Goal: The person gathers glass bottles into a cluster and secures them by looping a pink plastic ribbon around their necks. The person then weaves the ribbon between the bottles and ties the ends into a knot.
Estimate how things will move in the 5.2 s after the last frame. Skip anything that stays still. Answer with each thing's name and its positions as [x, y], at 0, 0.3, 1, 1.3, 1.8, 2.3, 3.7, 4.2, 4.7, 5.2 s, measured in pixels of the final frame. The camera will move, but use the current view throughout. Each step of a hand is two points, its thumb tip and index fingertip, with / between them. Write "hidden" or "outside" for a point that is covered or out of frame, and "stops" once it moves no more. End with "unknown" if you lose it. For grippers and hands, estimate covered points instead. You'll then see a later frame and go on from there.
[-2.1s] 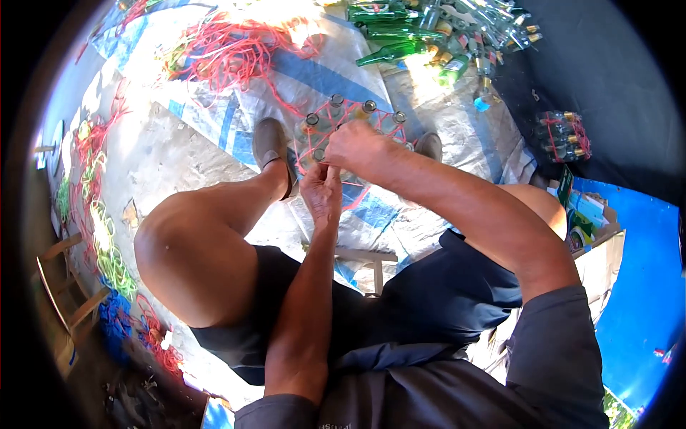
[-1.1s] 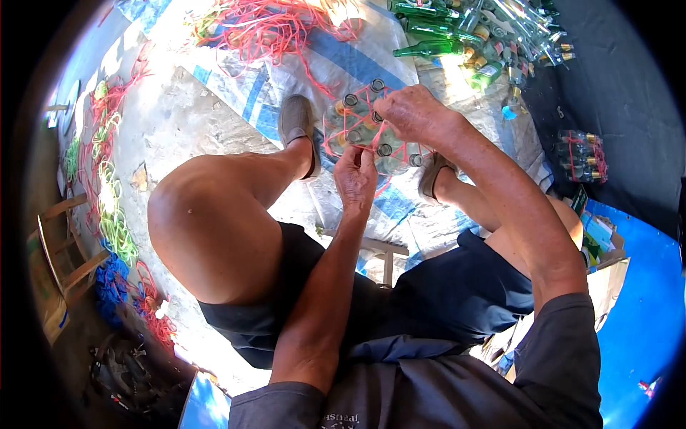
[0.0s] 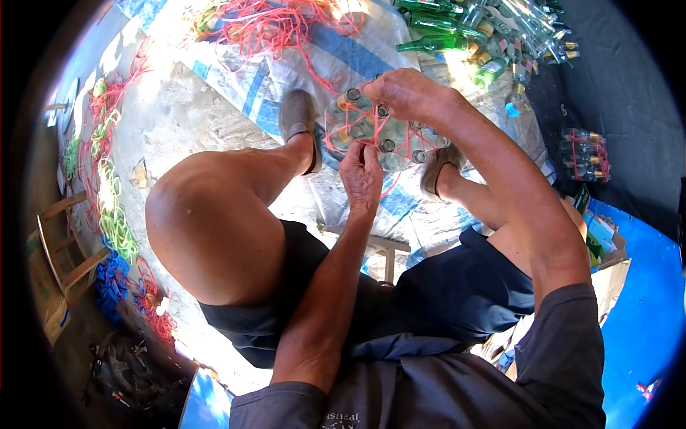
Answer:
pink plastic ribbon: [375, 137] [375, 138] [374, 140] [373, 138] [377, 141] [383, 151] [369, 194] [385, 229] [382, 195] [387, 165]
cluster of clear glass bottles: [377, 125] [377, 125] [377, 125] [393, 126] stops
left hand: [371, 145]/[377, 147] [370, 145]/[376, 147] [362, 146]/[362, 149] [363, 148]/[353, 146] [369, 148]/[356, 136] [372, 162]/[361, 160] [364, 205]/[360, 209] [390, 252]/[386, 257] [392, 223]/[389, 221] [381, 171]/[385, 163]
right hand: [390, 107]/[379, 100] [388, 105]/[378, 97] [393, 134]/[398, 133] [414, 167]/[421, 155] [416, 168]/[422, 154] [427, 167]/[428, 152] [371, 182]/[369, 191] [372, 183]/[374, 184] [382, 180]/[377, 183] [390, 167]/[385, 170]

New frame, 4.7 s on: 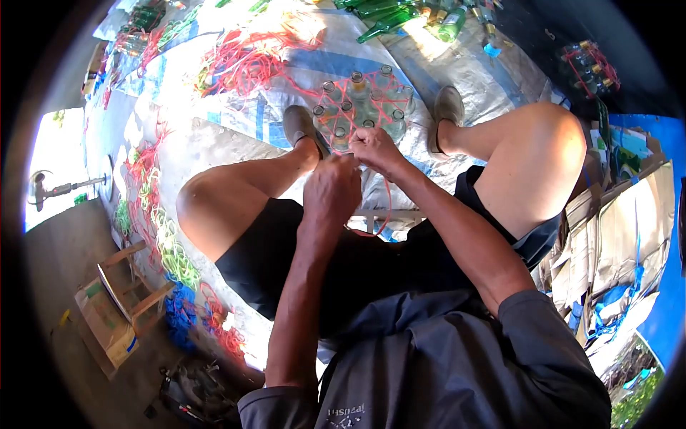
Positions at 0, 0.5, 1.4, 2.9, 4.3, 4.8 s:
pink plastic ribbon: [349, 153] [351, 130] [353, 129] [354, 123] [349, 121] [347, 122]
left hand: [355, 169]/[354, 169] [349, 136]/[350, 130] [343, 127]/[345, 126] stops
right hand: [352, 143]/[353, 149] [352, 131]/[353, 135] [360, 132]/[365, 139] [346, 117]/[358, 114] [352, 115]/[353, 103] [349, 125]/[351, 123]

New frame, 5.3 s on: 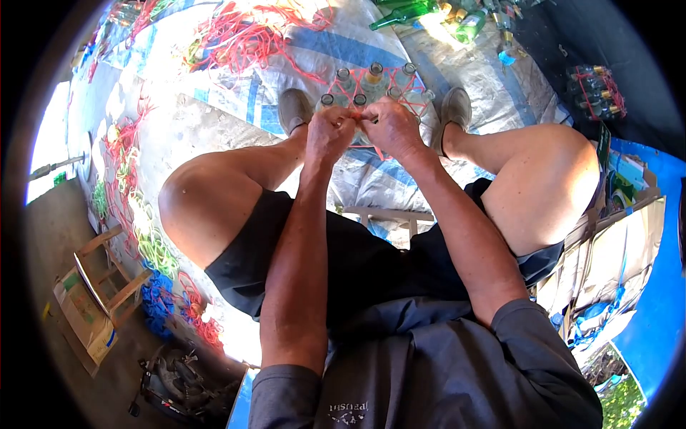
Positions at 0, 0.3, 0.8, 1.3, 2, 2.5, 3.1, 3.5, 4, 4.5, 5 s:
pink plastic ribbon: [358, 117] [362, 117] [363, 117] [361, 117] [361, 115] [365, 122] [368, 125] [369, 129] [368, 131] [371, 137] [370, 138]
left hand: [350, 122]/[356, 118] [348, 120]/[353, 116] [348, 119]/[351, 115] [348, 118]/[350, 114] [350, 118]/[354, 114] [356, 118]/[357, 115] [358, 119]/[358, 114] stops
right hand: [365, 121]/[363, 118] [368, 116]/[365, 114] [360, 119]/[365, 115] [359, 117]/[365, 114] [363, 116]/[365, 117] [366, 128]/[370, 128] [368, 141]/[372, 139] [357, 145]/[373, 144] [364, 148]/[371, 155] [371, 163]/[376, 167] [372, 168]/[377, 170]

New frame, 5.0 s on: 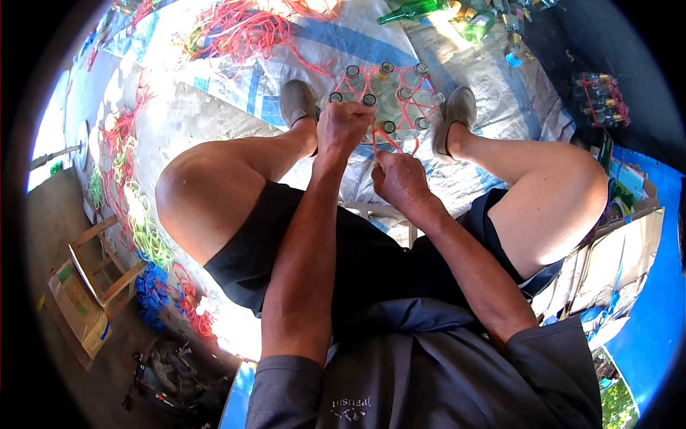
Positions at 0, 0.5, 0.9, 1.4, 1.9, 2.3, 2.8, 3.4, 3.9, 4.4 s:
left hand: [370, 116]/[367, 110] [371, 116]/[368, 109] [372, 114]/[367, 107] [365, 112]/[364, 107] [389, 78]/[393, 72] [328, 281]/[325, 262] [391, 336]/[397, 328] [450, 136]/[468, 92] outside outside
right hand: [378, 166]/[382, 168] [373, 169]/[377, 170] [377, 167]/[380, 170] [379, 171]/[385, 169] [395, 175]/[391, 142] [430, 217]/[439, 199] [527, 253]/[535, 224] [528, 147]/[525, 125] [419, 102]/[401, 92] [420, 103]/[395, 98]

